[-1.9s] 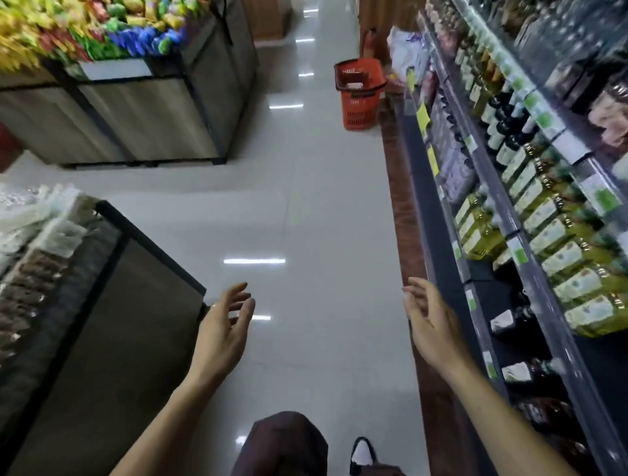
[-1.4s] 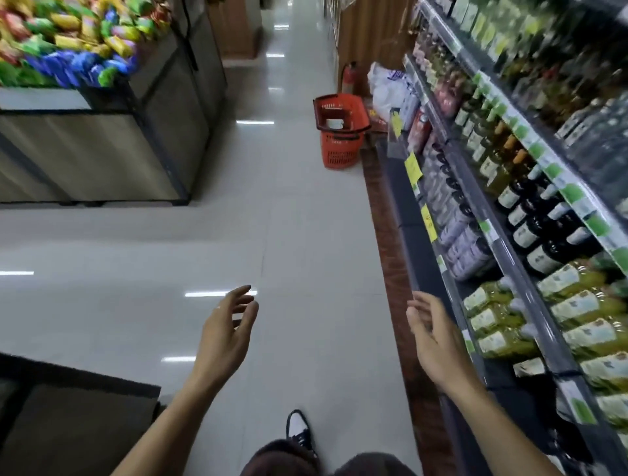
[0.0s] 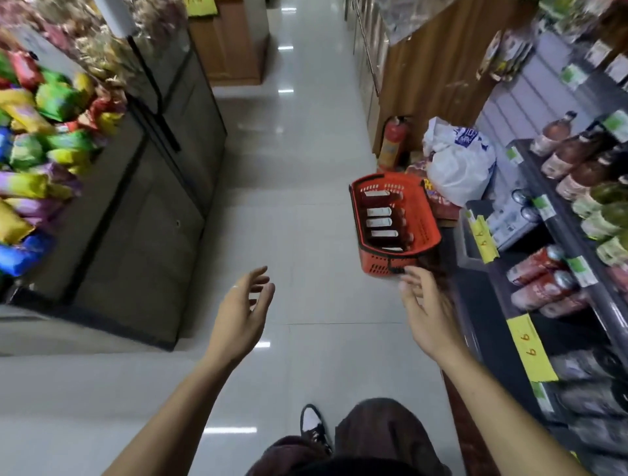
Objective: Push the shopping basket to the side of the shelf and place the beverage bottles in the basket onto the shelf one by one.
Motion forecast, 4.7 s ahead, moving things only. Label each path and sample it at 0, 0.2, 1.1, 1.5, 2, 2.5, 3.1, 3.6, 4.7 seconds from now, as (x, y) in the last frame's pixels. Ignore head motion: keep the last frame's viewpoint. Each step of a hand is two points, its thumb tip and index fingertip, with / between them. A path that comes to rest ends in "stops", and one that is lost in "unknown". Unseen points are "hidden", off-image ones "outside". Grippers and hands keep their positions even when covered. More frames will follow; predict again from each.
red shopping basket: (392, 224) (392, 224) (392, 224) (392, 224) (392, 224) (392, 224) (387, 219) (382, 227) (371, 303)
left hand: (269, 286)/(267, 268) (268, 215)/(266, 203) (294, 66)/(296, 65) (350, 49)/(356, 48) (415, 79)/(424, 85) (422, 154)/(426, 163) (421, 204)/(435, 210) (417, 213)/(430, 221) (411, 298)/(426, 310)
right hand: (404, 287)/(403, 271) (380, 219)/(381, 208) (358, 84)/(362, 82) (384, 81)/(391, 84) (409, 124)/(415, 129) (382, 168)/(380, 177) (365, 208)/(356, 218) (360, 217)/(352, 226) (345, 300)/(333, 311)

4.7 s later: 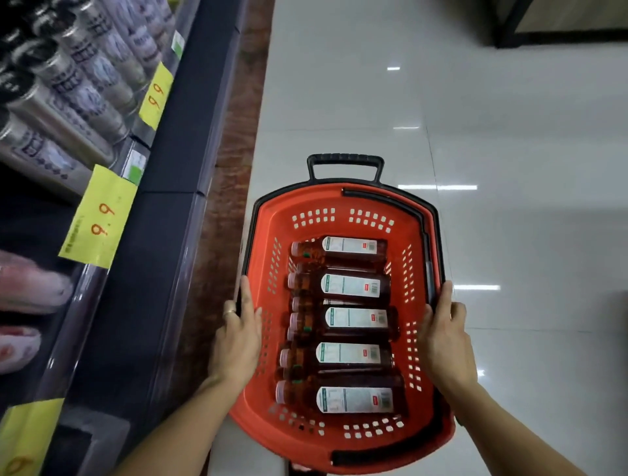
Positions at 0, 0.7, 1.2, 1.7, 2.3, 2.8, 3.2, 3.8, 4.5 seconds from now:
red shopping basket: (341, 326) (357, 172) (352, 91) (342, 22) outside outside outside outside outside
left hand: (264, 313)/(244, 277) (294, 177)/(276, 150) (297, 103)/(282, 83) (296, 29)/(283, 12) outside outside outside outside outside
right hand: (421, 303)/(446, 280) (419, 153)/(437, 140) (404, 68)/(420, 61) (387, 3)/outside outside outside outside outside outside

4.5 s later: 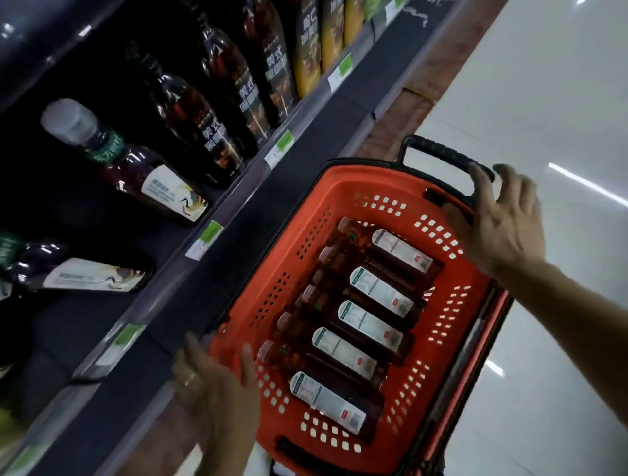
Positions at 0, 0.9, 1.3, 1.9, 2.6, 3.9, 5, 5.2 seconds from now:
red shopping basket: (363, 319) (356, 293) (367, 275) (354, 271) (262, 252) stops
dark tea bottle with white label: (147, 177) (147, 177) (147, 177) (147, 177) (147, 177) (108, 166) (72, 109) (71, 123)
dark tea bottle with white label: (74, 270) (74, 270) (74, 270) (74, 270) (74, 270) (52, 210) (14, 145) (15, 170)
left hand: (249, 346)/(194, 333) (221, 361)/(213, 370) (219, 361)/(219, 371) (222, 358)/(209, 369) (193, 299)/(150, 292) (116, 212)/(29, 220) (75, 153)/outside (65, 199)/(22, 190)
right hand: (447, 205)/(479, 166) (430, 200)/(443, 185) unknown

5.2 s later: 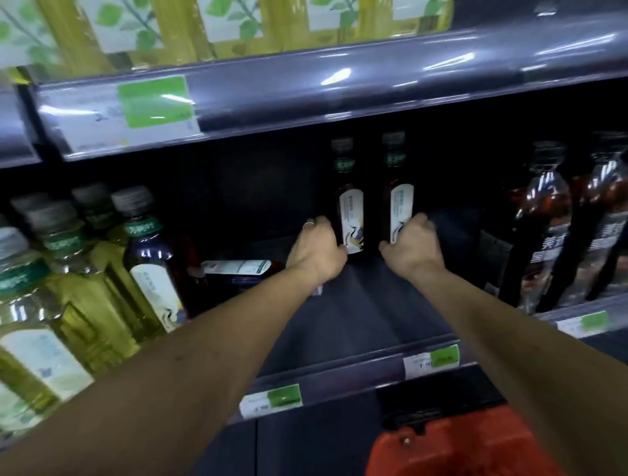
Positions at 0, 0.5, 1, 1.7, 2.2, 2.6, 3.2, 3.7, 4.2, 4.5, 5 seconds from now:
dark tea bottle with white label: (237, 275) (243, 282) (263, 290) (280, 246) (278, 245) (298, 233) (312, 216) stops
dark tea bottle with white label: (157, 275) (159, 275) (185, 263) (207, 268) (215, 266) (242, 246) (271, 221) stops
left hand: (344, 247)/(325, 228) (217, 329)/(155, 300) (216, 294)/(164, 293) (249, 298)/(188, 287) (248, 320)/(201, 277) (267, 296)/(225, 259) (292, 266)/(255, 247) (283, 253)/(254, 236) (283, 253)/(258, 237) (282, 254)/(262, 240) (307, 322)/(301, 275)
right hand: (379, 243)/(411, 225) (256, 316)/(267, 256) (270, 329)/(292, 282) (240, 194)/(275, 176) (245, 261)/(295, 203) (282, 273)/(311, 241) (296, 249)/(329, 226) (300, 246)/(336, 202) (306, 245)/(336, 196) (304, 247)/(332, 198) (366, 304)/(373, 263)

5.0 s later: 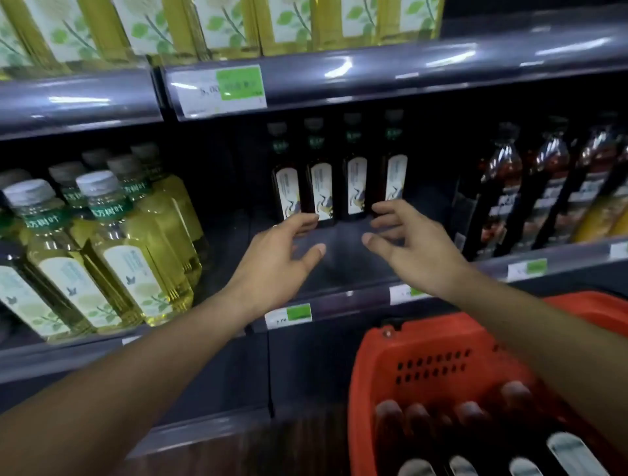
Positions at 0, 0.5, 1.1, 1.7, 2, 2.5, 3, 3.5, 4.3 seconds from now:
dark tea bottle with white label: (404, 449) (404, 449) outside (485, 468) (424, 337) (291, 213) (264, 207) (271, 208) (266, 209)
left hand: (322, 246)/(317, 215) outside/(452, 460) (466, 462)/(418, 432) (510, 415)/(429, 377) (465, 307)/(391, 274) (315, 184)/(269, 172) (284, 193)/(242, 171) (291, 205)/(248, 168) (285, 216)/(249, 172)
right hand: (364, 234)/(370, 207) (490, 465)/(493, 474) outside outside/(479, 468) (441, 400)/(436, 326) (292, 243)/(293, 228) (262, 233)/(286, 204) (273, 241)/(292, 208) (262, 250)/(289, 212)

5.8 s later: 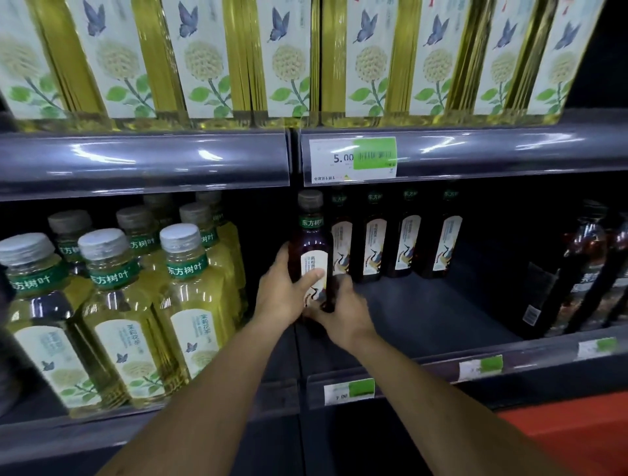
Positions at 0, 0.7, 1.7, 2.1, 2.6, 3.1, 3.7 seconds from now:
dark tea bottle with white label: (313, 260) (311, 249) (298, 236) stops
left hand: (320, 268)/(291, 239) (313, 278)/(289, 256) (299, 262)/(284, 254) (298, 261)/(283, 254) (294, 283)/(289, 261) (371, 311)/(370, 289) outside
right hand: (306, 308)/(328, 284) (323, 306)/(326, 258) (305, 275)/(316, 247) (304, 276)/(312, 247) (308, 275)/(312, 253) (424, 324)/(418, 307) outside

